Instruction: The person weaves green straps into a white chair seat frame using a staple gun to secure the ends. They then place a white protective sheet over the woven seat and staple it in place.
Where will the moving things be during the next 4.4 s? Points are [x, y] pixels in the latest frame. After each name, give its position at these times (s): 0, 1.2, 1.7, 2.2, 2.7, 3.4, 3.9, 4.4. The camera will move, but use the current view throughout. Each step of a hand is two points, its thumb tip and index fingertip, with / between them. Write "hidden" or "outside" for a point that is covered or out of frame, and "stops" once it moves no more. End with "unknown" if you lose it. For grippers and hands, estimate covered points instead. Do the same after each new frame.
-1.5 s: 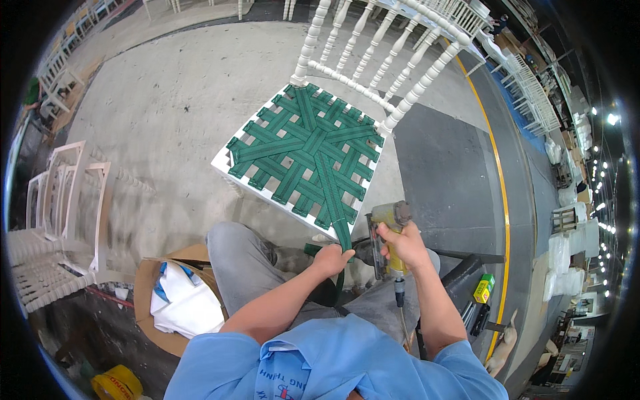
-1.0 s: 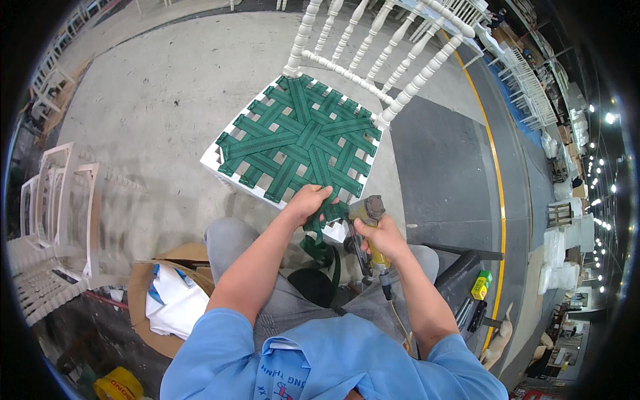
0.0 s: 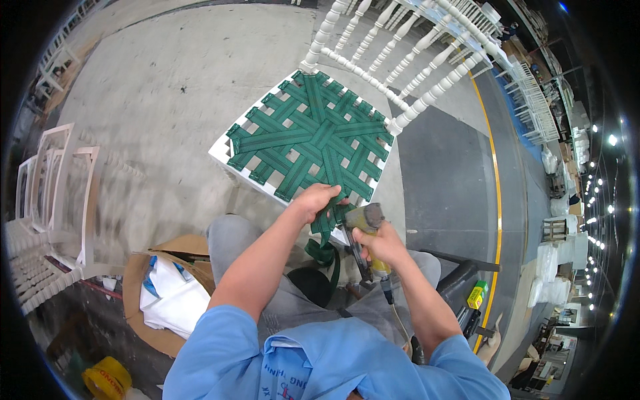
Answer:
white spindle-back chair with green woven seat: [333, 116] [333, 116] [333, 116] [333, 116] [333, 116] [333, 116] [335, 117] [345, 138]
yellow pneumatic staple gun: [368, 237] [452, 320] stops
red and white handled scissors: hidden [440, 341] [447, 289] [366, 231] [377, 232] [422, 313] [439, 349] hidden
green webbing strap: [326, 222] [315, 232] [317, 218] [321, 234] [324, 235] [312, 259] stops
left hand: [342, 185]/[346, 194] [340, 215]/[341, 219] [336, 194]/[338, 200] [343, 208]/[343, 215] [354, 213]/[355, 223] [295, 204]/[283, 207] [272, 172]/[272, 176] [327, 232]/[328, 238]
right hand: [353, 230]/[356, 234] [433, 341]/[441, 345] [435, 292]/[451, 277] [365, 234]/[362, 217] [374, 236]/[372, 219] [435, 349]/[441, 351] [465, 325]/[477, 322] [398, 205]/[406, 204]

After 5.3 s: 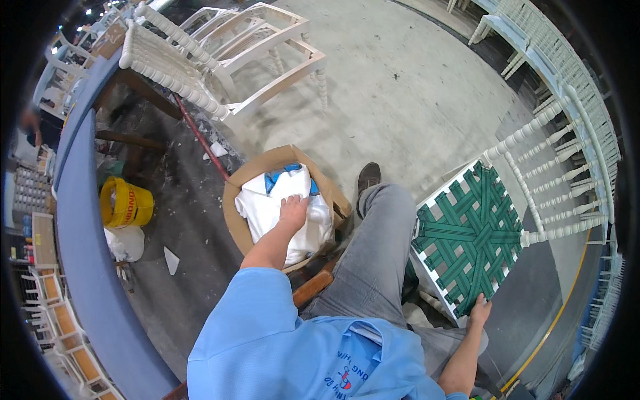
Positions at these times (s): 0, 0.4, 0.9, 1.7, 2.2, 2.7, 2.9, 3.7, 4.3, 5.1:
white spindle-back chair with green woven seat: [492, 225] [493, 225] [492, 223] [507, 222] stops
white protective sheet: [286, 215] [288, 215] [288, 216] [296, 210] [338, 209] [398, 215] [431, 195] [584, 257] [583, 242] [488, 233]
left hand: [306, 213]/[306, 202] [296, 207]/[296, 208] [281, 208]/[279, 207] [275, 178]/[272, 178] [264, 202]/[246, 182] [348, 114]/[342, 102] [394, 104]/[404, 67] [580, 230]/[588, 195] [554, 141]/[549, 126] [427, 221]/[430, 220]
right hand: [481, 290]/[489, 294] [482, 290]/[491, 296] [482, 290]/[489, 294] [478, 269]/[492, 259] [390, 204]/[375, 176] [434, 249]/[425, 220] [453, 231]/[450, 222] unknown

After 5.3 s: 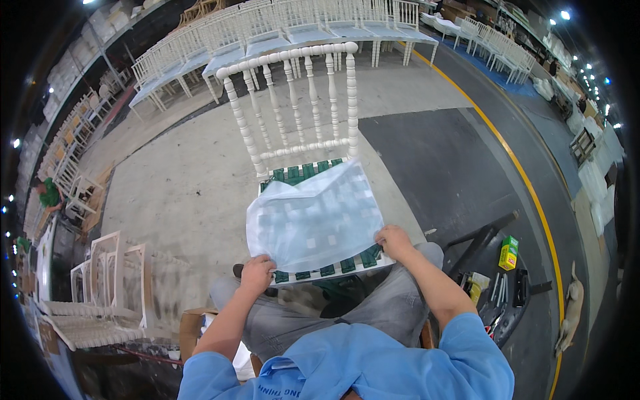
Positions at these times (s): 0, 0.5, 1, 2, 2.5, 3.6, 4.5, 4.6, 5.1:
left hand: [273, 269]/[276, 266] [270, 285]/[274, 274] [259, 243]/[257, 251] [253, 242]/[247, 246] [265, 236]/[253, 229] [363, 244]/[361, 241] [372, 249]/[372, 242] [376, 242]/[377, 229] [374, 244]/[374, 228]
right hand: [381, 242]/[376, 240] [376, 254]/[376, 250] [376, 233]/[376, 234] [376, 231]/[379, 234] [383, 233]/[385, 233] [377, 234]/[379, 243] [381, 250]/[385, 248] [381, 249]/[386, 247] [443, 245]/[446, 247]

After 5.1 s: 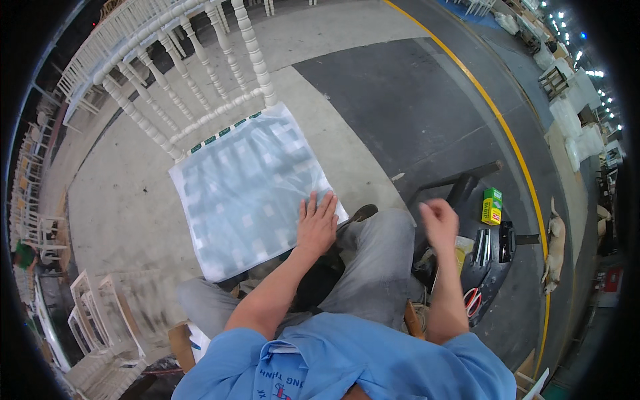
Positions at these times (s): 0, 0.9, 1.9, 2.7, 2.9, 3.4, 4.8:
yellow pneumatic staple gun: [461, 255] [438, 205] [362, 195] [341, 174] [342, 174] [328, 147] [304, 108]
left hand: [337, 216]/[334, 195] [340, 217]/[335, 193] [337, 205]/[331, 183] [320, 178]/[316, 158] [320, 176]/[316, 156] [304, 150]/[302, 133] [289, 131]/[287, 116]
right hand: [421, 209]/[424, 210] [426, 221]/[426, 193] [375, 206]/[350, 187] [353, 185]/[329, 171] [355, 185]/[331, 170] [343, 161]/[319, 147] [318, 124]/[297, 111]

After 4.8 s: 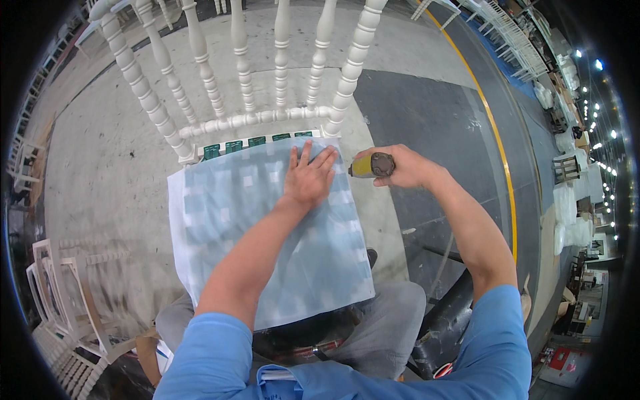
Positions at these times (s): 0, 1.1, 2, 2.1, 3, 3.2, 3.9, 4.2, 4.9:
white spindle-back chair with green woven seat: [262, 172] [262, 172] [259, 164] [261, 166] [271, 156] stops
yellow pneumatic staple gun: [374, 166] [360, 145] [469, 358] [463, 367] [440, 377] [434, 369] [423, 263] [415, 258] [383, 279]
white protective sheet: [272, 230] [271, 229] [266, 228] [270, 231] [291, 221] [287, 221] [292, 208] [290, 209] [286, 212]
left hand: [331, 170]/[334, 149] [327, 166]/[331, 145] [190, 270]/[192, 269] [198, 270]/[203, 269] [236, 273]/[238, 278] [254, 295]/[252, 296] [247, 292]/[243, 292] [246, 295]/[245, 299] [249, 297]/[246, 304]
right hand: [378, 186]/[358, 158] [350, 156]/[352, 143] [464, 338]/[472, 316] [457, 349]/[467, 326] [431, 366]/[446, 336] [425, 360]/[436, 331] [405, 249]/[408, 249] [397, 247]/[400, 248] [366, 269]/[369, 266]

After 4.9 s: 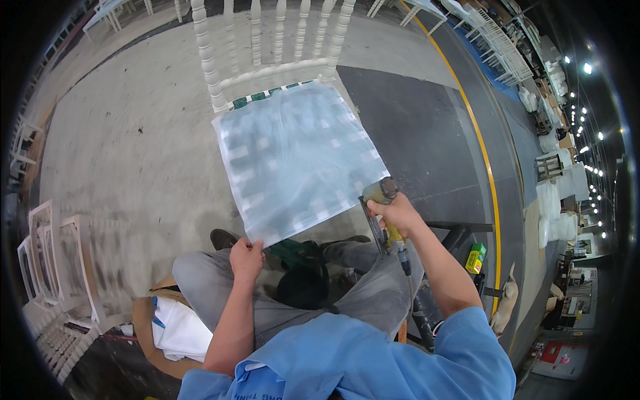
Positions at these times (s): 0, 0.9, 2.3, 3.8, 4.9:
white spindle-back chair with green woven seat: [284, 120] [284, 120] [284, 120] [272, 118] [221, 162]
yellow pneumatic staple gun: [383, 208] [346, 226] [431, 246] [443, 289] [443, 289]
white protective sheet: [298, 162] [308, 161] [296, 161] [291, 158] [275, 166]
left hand: [260, 241]/[256, 249] [265, 241]/[261, 248] [257, 235]/[251, 243] [238, 163]/[241, 168] [243, 233]/[243, 239]
right hand: [367, 203]/[370, 204] [328, 221]/[333, 221] [424, 237]/[424, 233] [323, 191]/[323, 197] [342, 216]/[344, 217]

